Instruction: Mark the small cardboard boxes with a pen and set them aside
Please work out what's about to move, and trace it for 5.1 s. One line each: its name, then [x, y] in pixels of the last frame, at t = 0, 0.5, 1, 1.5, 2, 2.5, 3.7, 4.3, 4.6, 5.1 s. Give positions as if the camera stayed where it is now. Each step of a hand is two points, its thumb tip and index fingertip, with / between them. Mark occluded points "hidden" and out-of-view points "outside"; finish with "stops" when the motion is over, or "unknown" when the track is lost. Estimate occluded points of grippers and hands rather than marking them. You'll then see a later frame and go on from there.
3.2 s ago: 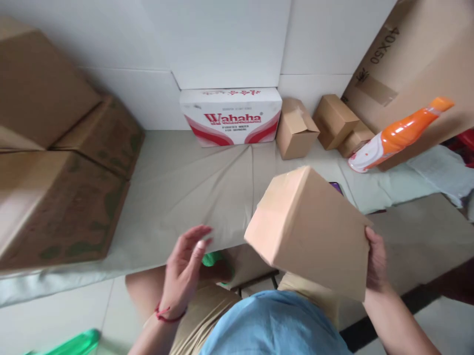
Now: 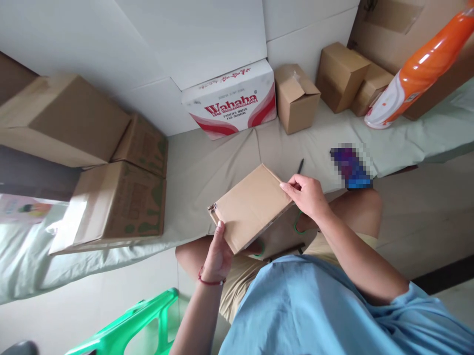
small plain cardboard box: [252, 209] [196, 213] [240, 198] [289, 180] [283, 188] stops
pen: [300, 167] [300, 167] [291, 171] [307, 111] [258, 158] [253, 161] [253, 164] [256, 157] stops
left hand: [223, 220]/[229, 212] [195, 243]/[213, 230] unknown
right hand: [280, 183]/[289, 192] [315, 171]/[314, 178] [300, 164]/[296, 166] [268, 124]/[279, 123] [243, 167]/[245, 166] [246, 175]/[248, 179] [246, 176]/[249, 180] [251, 169]/[255, 174] stops

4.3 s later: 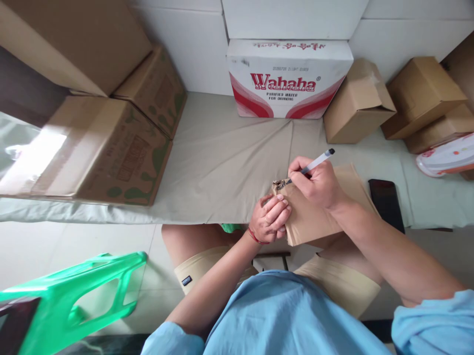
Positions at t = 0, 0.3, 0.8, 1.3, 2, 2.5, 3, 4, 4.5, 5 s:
small plain cardboard box: [320, 211] [319, 211] [319, 211] [319, 210] [318, 210] [318, 211] [318, 211] [319, 205] [316, 204] [284, 224]
pen: [310, 167] [305, 168] [306, 167] [307, 167] [305, 171] [299, 173] [301, 173] [373, 170] [376, 214] [367, 239]
left hand: [282, 228]/[291, 209] [283, 228]/[292, 209] [283, 228]/[292, 210] [284, 228]/[292, 210] [283, 228]/[293, 211] [284, 229]/[293, 211] [283, 229]/[291, 210] [281, 228]/[290, 213] [278, 204]/[275, 193] [261, 227]/[242, 194]
right hand: [291, 175]/[293, 182] [289, 176]/[292, 183] [291, 174]/[293, 182] [290, 174]/[294, 182] [286, 178]/[289, 186] [281, 182]/[283, 187] [282, 182]/[284, 188] [347, 144]/[337, 135] [356, 202]/[361, 201] [346, 224]/[346, 216]

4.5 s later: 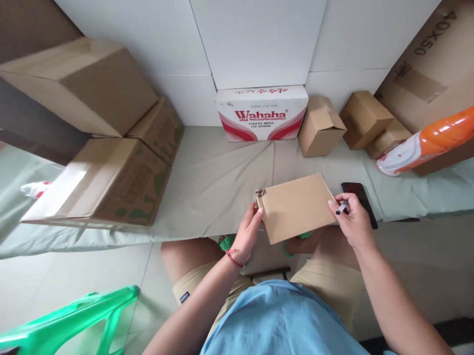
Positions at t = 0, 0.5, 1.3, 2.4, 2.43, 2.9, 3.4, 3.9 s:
small plain cardboard box: [296, 207] [269, 225] [281, 205] [303, 196] [302, 197] [304, 197] [302, 196] [284, 214]
pen: [341, 208] [334, 228] [323, 181] stops
black smartphone: [359, 200] [359, 200] [357, 198] [263, 208] [261, 208] [260, 206] [258, 208] [367, 197]
left hand: [262, 209]/[261, 202] [247, 227]/[232, 205] [254, 214]/[245, 209] [268, 215]/[257, 210] [268, 215]/[257, 210] [267, 220]/[255, 212] [267, 221]/[255, 211] [259, 223]/[238, 210]
right hand: [327, 201]/[334, 201] [320, 220]/[321, 214] [346, 208]/[368, 207] [260, 227]/[276, 206] [258, 228]/[275, 206] [255, 222]/[273, 203] [255, 225]/[273, 204] [353, 201]/[376, 197]

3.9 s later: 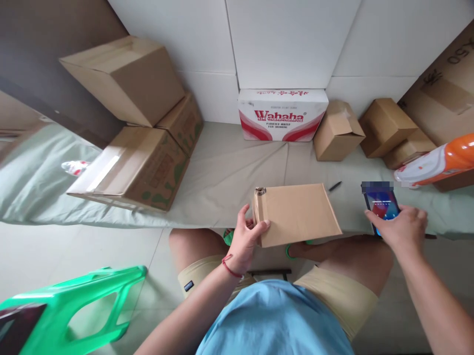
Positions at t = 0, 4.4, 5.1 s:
small plain cardboard box: [295, 214] [193, 186] [193, 186]
small taped cardboard box with loose flaps: [338, 131] [351, 142] [295, 236]
right hand: [366, 209]/[390, 208] [356, 153]/[382, 142] [342, 217]/[325, 211]

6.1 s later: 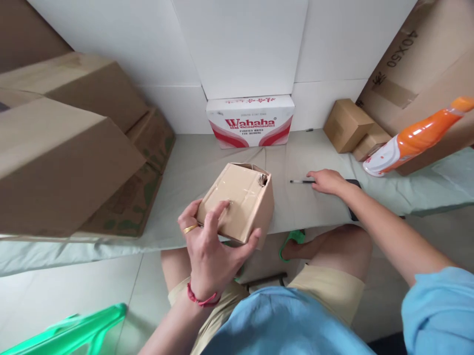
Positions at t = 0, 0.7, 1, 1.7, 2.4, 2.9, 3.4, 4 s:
small plain cardboard box: [63, 166] [63, 166] [63, 166] [63, 166] [63, 166] [172, 198] [181, 198] [189, 202]
small taped cardboard box with loose flaps: [237, 203] [259, 210] [257, 210] [257, 216] stops
pen: [303, 181] [331, 161] [307, 163] [360, 206] [364, 208] [367, 211] [366, 214] [369, 218]
left hand: [257, 229]/[231, 204] [296, 248]/[277, 222] [298, 251]/[281, 214] [187, 235]/[134, 229] [118, 255]/[125, 264] [144, 233]/[146, 242] [150, 228]/[147, 238] [148, 245]/[155, 248]
right hand: [315, 184]/[310, 178] [316, 163]/[317, 162] [291, 167]/[293, 170] [340, 198]/[342, 200] [343, 200]/[345, 202] [347, 204]/[348, 205] [346, 207]/[348, 208] [349, 211]/[351, 212]

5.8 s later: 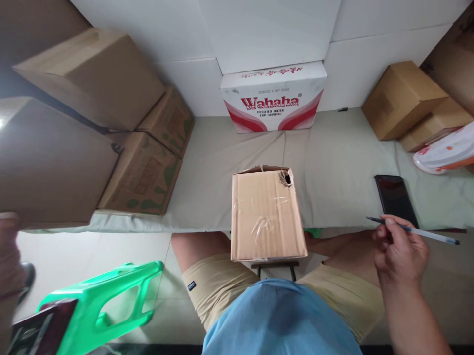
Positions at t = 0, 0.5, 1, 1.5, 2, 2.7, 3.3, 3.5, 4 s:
pen: [413, 231] [415, 234] [409, 207] [342, 156] [320, 158] [308, 155] [306, 151] [302, 150] [322, 151]
right hand: [385, 217]/[386, 218] [386, 219]/[387, 220] [384, 195]/[378, 202] [297, 165]/[298, 168] [280, 163]/[288, 180] [274, 167]/[286, 182] [272, 165]/[284, 180] [271, 167]/[283, 180] [278, 164]/[286, 175]

